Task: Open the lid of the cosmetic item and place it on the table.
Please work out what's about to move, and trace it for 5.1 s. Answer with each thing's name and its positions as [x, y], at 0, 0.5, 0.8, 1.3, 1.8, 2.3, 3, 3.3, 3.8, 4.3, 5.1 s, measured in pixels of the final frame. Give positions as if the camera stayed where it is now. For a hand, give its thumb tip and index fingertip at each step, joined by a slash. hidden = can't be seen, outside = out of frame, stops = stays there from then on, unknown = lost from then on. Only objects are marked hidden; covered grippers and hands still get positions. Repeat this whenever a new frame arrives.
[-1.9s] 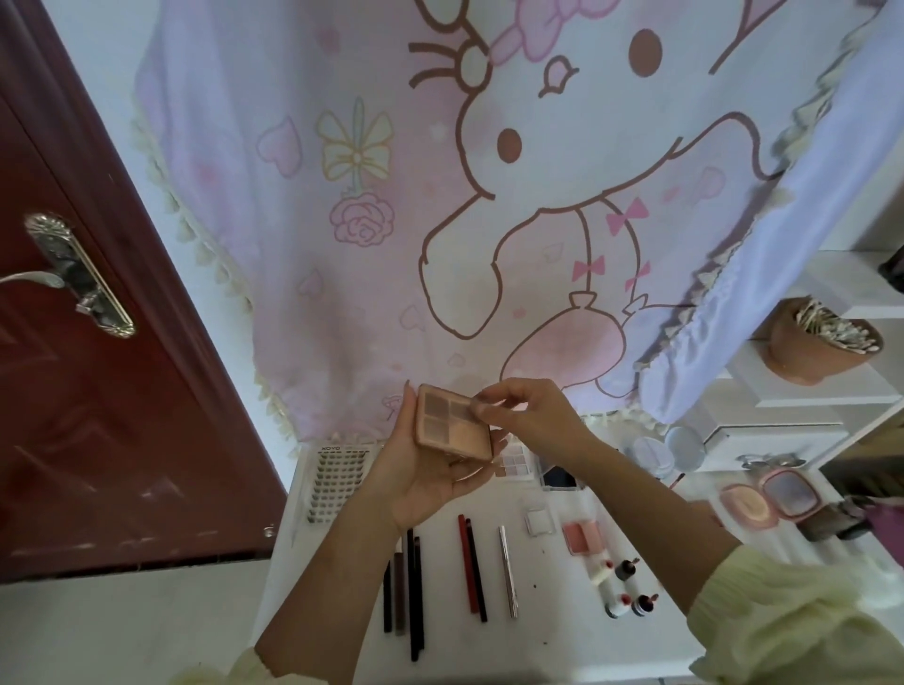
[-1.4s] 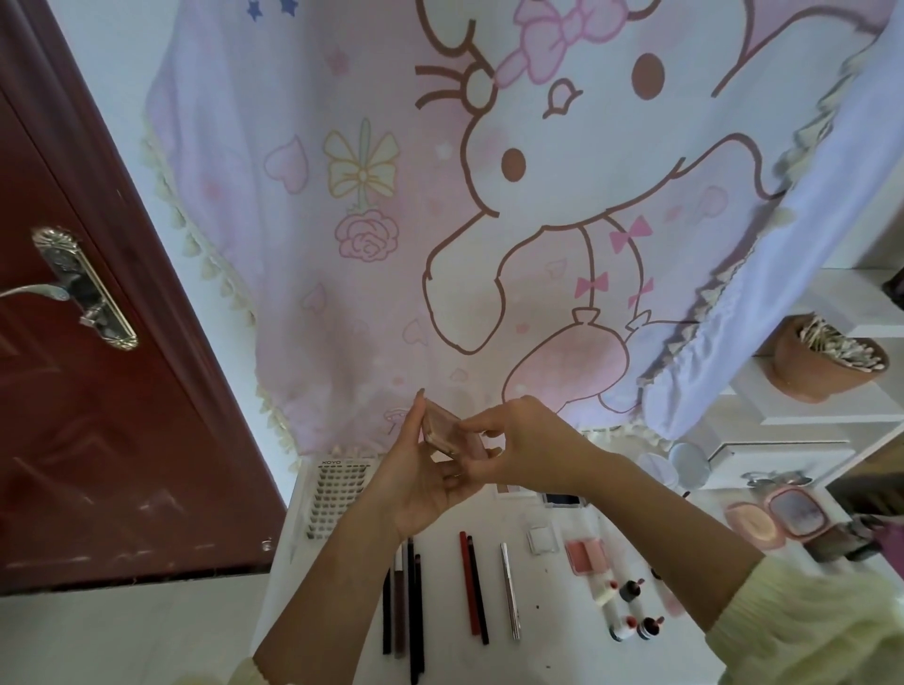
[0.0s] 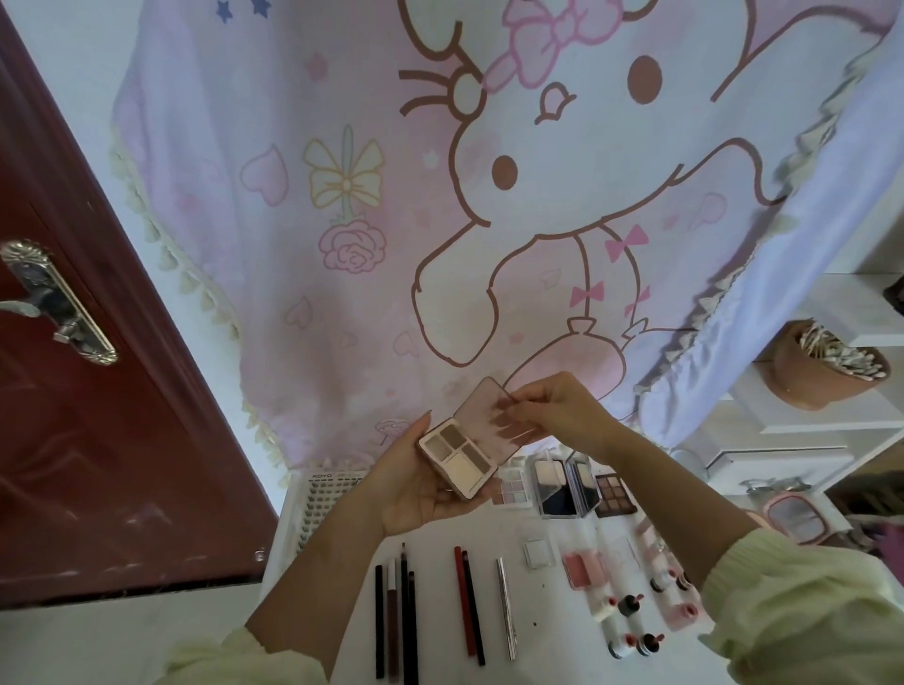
pink eyeshadow palette with clear lid: [466, 446] [470, 464] [471, 497] stops
slim silver mascara tube: [506, 607] [506, 607] [506, 607] [506, 607] [506, 607] [506, 607] [502, 603] [508, 606] [508, 595] [523, 560] [529, 564]
left hand: [434, 413]/[481, 451] [439, 434]/[449, 445] [451, 476]/[460, 482] [450, 467]/[455, 480] [449, 471]/[448, 486] [468, 507]/[476, 505] [484, 597]/[493, 613] [505, 575]/[511, 585] [523, 553]/[536, 574] [517, 538]/[531, 592] [523, 540]/[540, 594]
right hand: [506, 413]/[494, 409] [519, 444]/[512, 447] [513, 488]/[503, 491] [501, 483]/[492, 487] [509, 478]/[507, 477] [518, 480]/[512, 480] [502, 635]/[518, 630] [510, 633]/[516, 633] [530, 530]/[528, 552] [541, 527]/[539, 544] [537, 529]/[550, 551]

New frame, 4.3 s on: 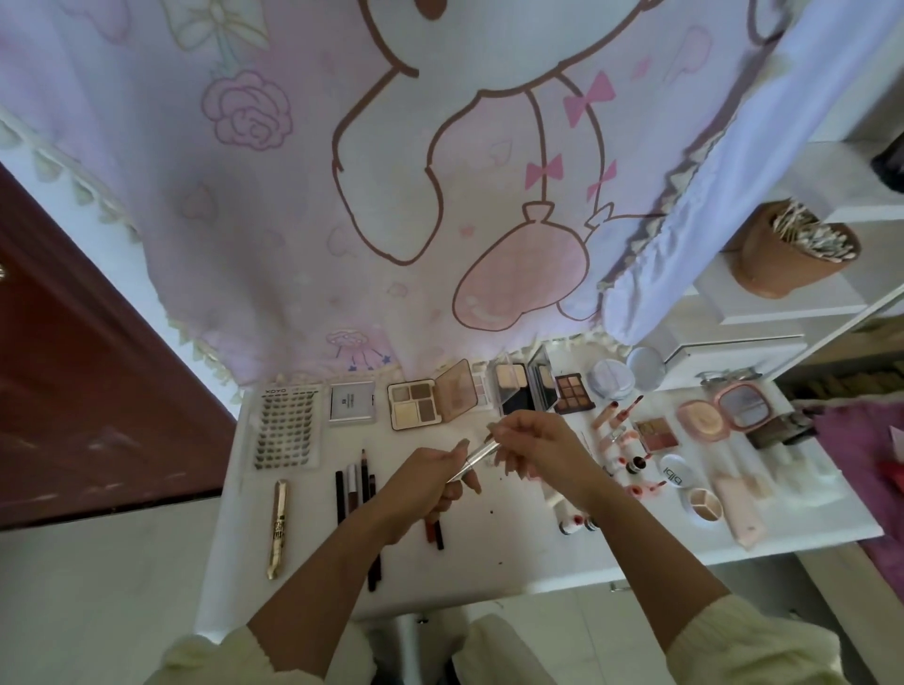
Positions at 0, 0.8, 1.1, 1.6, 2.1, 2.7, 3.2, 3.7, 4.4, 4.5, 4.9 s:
slim silver mascara tube: [473, 459] [480, 462] [481, 465] [477, 465] [482, 456] [464, 459] [464, 462] [460, 459] [453, 456] [453, 456] [448, 448]
left hand: [467, 439]/[480, 487] [474, 440]/[489, 488] [472, 443]/[490, 489] [474, 440]/[492, 488] [483, 436]/[492, 476] [472, 460]/[469, 463] [475, 460]/[470, 450] [470, 458]/[466, 452] [459, 455]/[458, 445] [459, 455]/[457, 443] [453, 447]/[453, 434]
right hand: [490, 427]/[489, 443] [486, 429]/[500, 449] [487, 427]/[508, 457] [505, 437]/[507, 442] [519, 457]/[506, 440] [519, 447]/[519, 444] [528, 444]/[525, 436] [523, 446]/[527, 439] [520, 452]/[525, 439] [521, 450]/[528, 434] [514, 444]/[526, 443]

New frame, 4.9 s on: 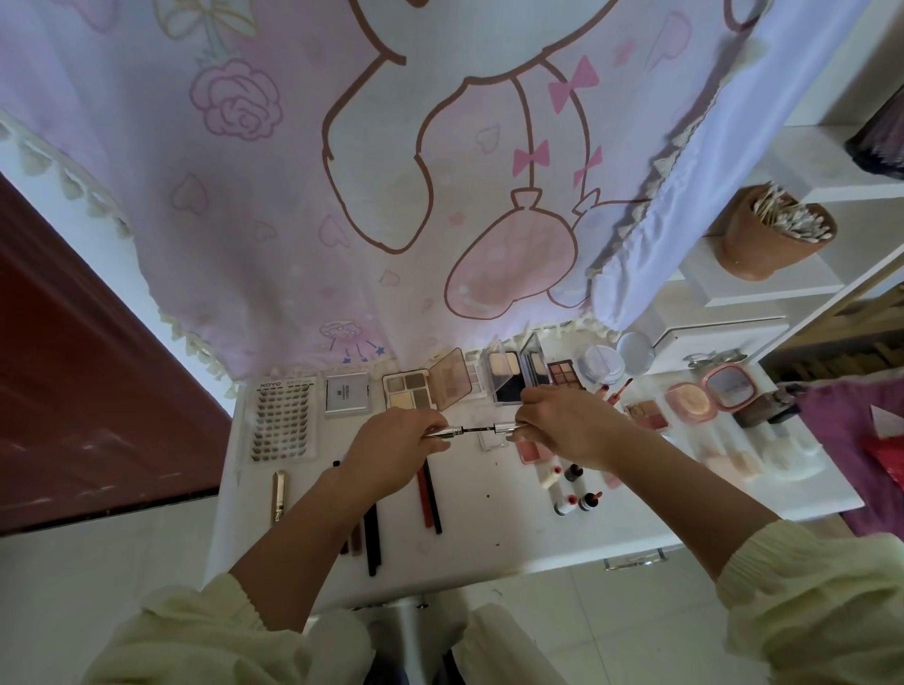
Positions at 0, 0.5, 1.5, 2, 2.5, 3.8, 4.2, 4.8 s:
slim silver mascara tube: [444, 432] [445, 427] [437, 422] [457, 398] [465, 451] [478, 455] stops
mascara wand with silver cap: [507, 427] [508, 420] [521, 413] [517, 413] [506, 456] [492, 457] stops
black eyeliner pencil: [432, 497] [432, 497] [432, 497] hidden hidden hidden hidden [430, 468]
left hand: [449, 431]/[448, 419] [450, 429]/[447, 415] [440, 421]/[439, 407] [468, 408]/[465, 399] [473, 454]/[470, 443] [481, 460]/[483, 449] [469, 471]/[475, 450] [405, 493]/[406, 476]
right hand: [508, 425]/[520, 425] [511, 419]/[525, 419] [528, 414]/[536, 413] [504, 425]/[517, 436] [497, 463]/[499, 469] [487, 459]/[484, 465] [490, 462]/[490, 447] [439, 498]/[449, 497]

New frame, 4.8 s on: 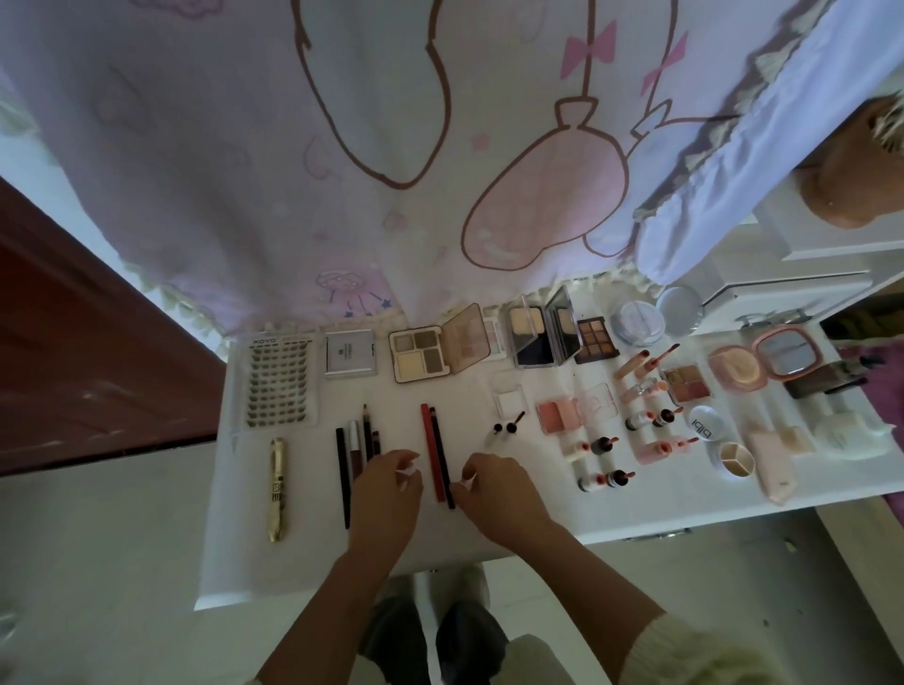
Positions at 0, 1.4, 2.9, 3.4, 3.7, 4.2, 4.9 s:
black eyeliner pencil: [442, 458] [388, 451] [418, 398] [415, 394] [362, 371] [396, 376] [459, 439]
left hand: [413, 467]/[414, 448] [378, 400]/[399, 404] [427, 383]/[431, 426] [425, 382]/[439, 420] [361, 339]/[392, 348] [399, 342]/[431, 349] [382, 349]/[391, 355]
right hand: [450, 475]/[461, 472] [403, 451]/[423, 473] [434, 340]/[439, 378] [426, 338]/[433, 371] [428, 375]/[431, 395] [399, 382]/[399, 389] [449, 434]/[455, 437]

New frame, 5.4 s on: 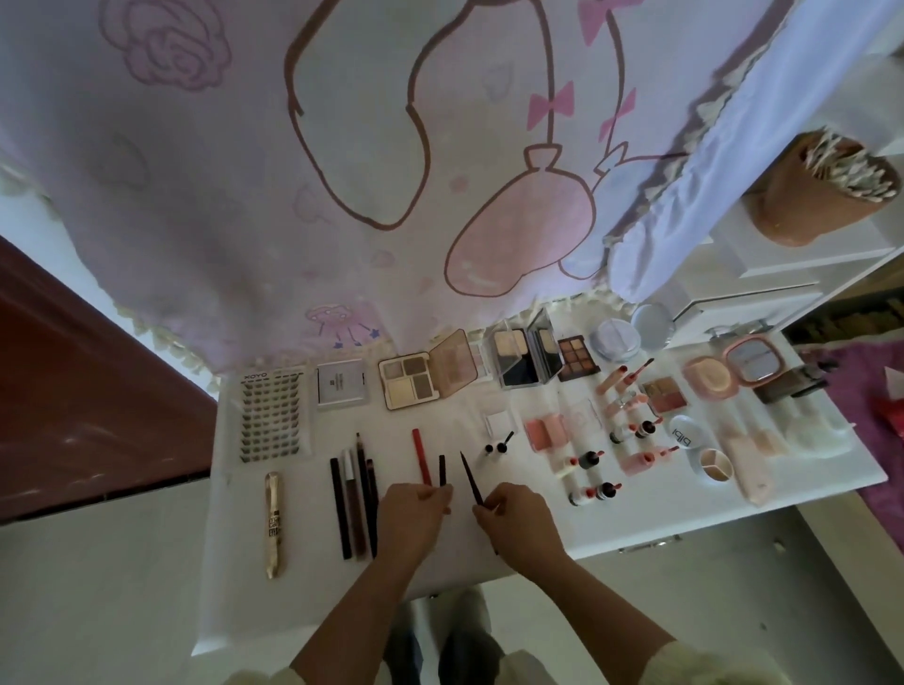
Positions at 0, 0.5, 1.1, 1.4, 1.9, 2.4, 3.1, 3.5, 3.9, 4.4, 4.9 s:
black eyeliner pencil: [476, 493] [472, 477] [473, 481] [474, 482] [459, 482] stops
red eyeliner pen: [421, 459] [421, 459] [421, 459] [421, 459] [420, 466] [399, 473] [395, 447] [398, 438] [397, 439] [393, 441] [369, 477]
red eyeliner cap: hidden hidden hidden hidden hidden hidden hidden hidden hidden [445, 397] [440, 489]
left hand: [449, 482]/[453, 502] [455, 471]/[450, 494] [460, 474]/[453, 480] [434, 463]/[430, 472] [406, 476]/[413, 476] [415, 457]/[416, 458] [422, 428]/[430, 432] [417, 421]/[422, 424] [416, 421]/[425, 422] [401, 429]/[417, 436] [382, 440]/[388, 446]
right hand: [474, 498]/[482, 502] [468, 483]/[481, 490] [476, 500]/[476, 490] [481, 494]/[484, 483] [421, 498]/[433, 498] [426, 504]/[438, 504] [433, 398]/[441, 420] [420, 391]/[436, 419] [419, 392]/[438, 418] [447, 384]/[450, 390] [422, 472]/[433, 480]

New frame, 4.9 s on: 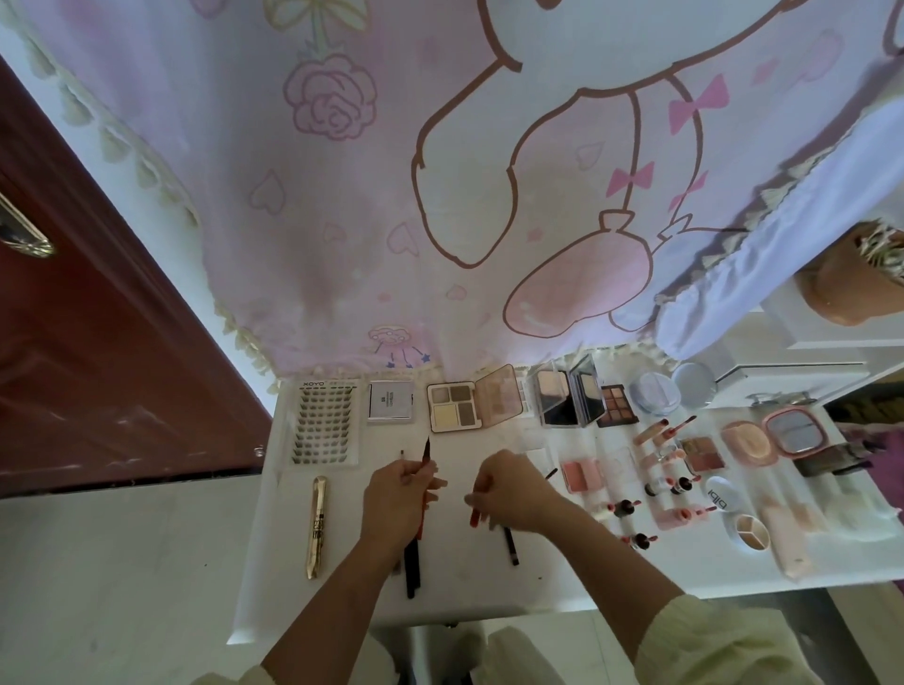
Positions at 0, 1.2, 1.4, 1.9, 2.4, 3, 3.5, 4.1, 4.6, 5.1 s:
red eyeliner pen: [422, 490] [462, 516] [461, 518] [452, 516] stops
slim black makeup pencil: [433, 488] [433, 488] [433, 488] [433, 488] [433, 488] [387, 537] [356, 567] [377, 513] [390, 517] [389, 514]
left hand: [431, 458]/[435, 464] [460, 500]/[453, 506] [460, 506]/[458, 511] [422, 480]/[422, 481] [361, 539]/[368, 542] [359, 534]/[366, 535] [378, 488]/[384, 493] [373, 490]/[379, 506] [403, 497]/[412, 521] [398, 485]/[388, 539]
right hand: [465, 494]/[474, 504] [473, 503]/[477, 507] [473, 508]/[477, 508] [472, 500]/[472, 497] [415, 529]/[426, 533] [408, 537]/[420, 561] [381, 550]/[379, 552] [412, 483]/[420, 496] [418, 471]/[416, 495] [418, 467]/[425, 490]

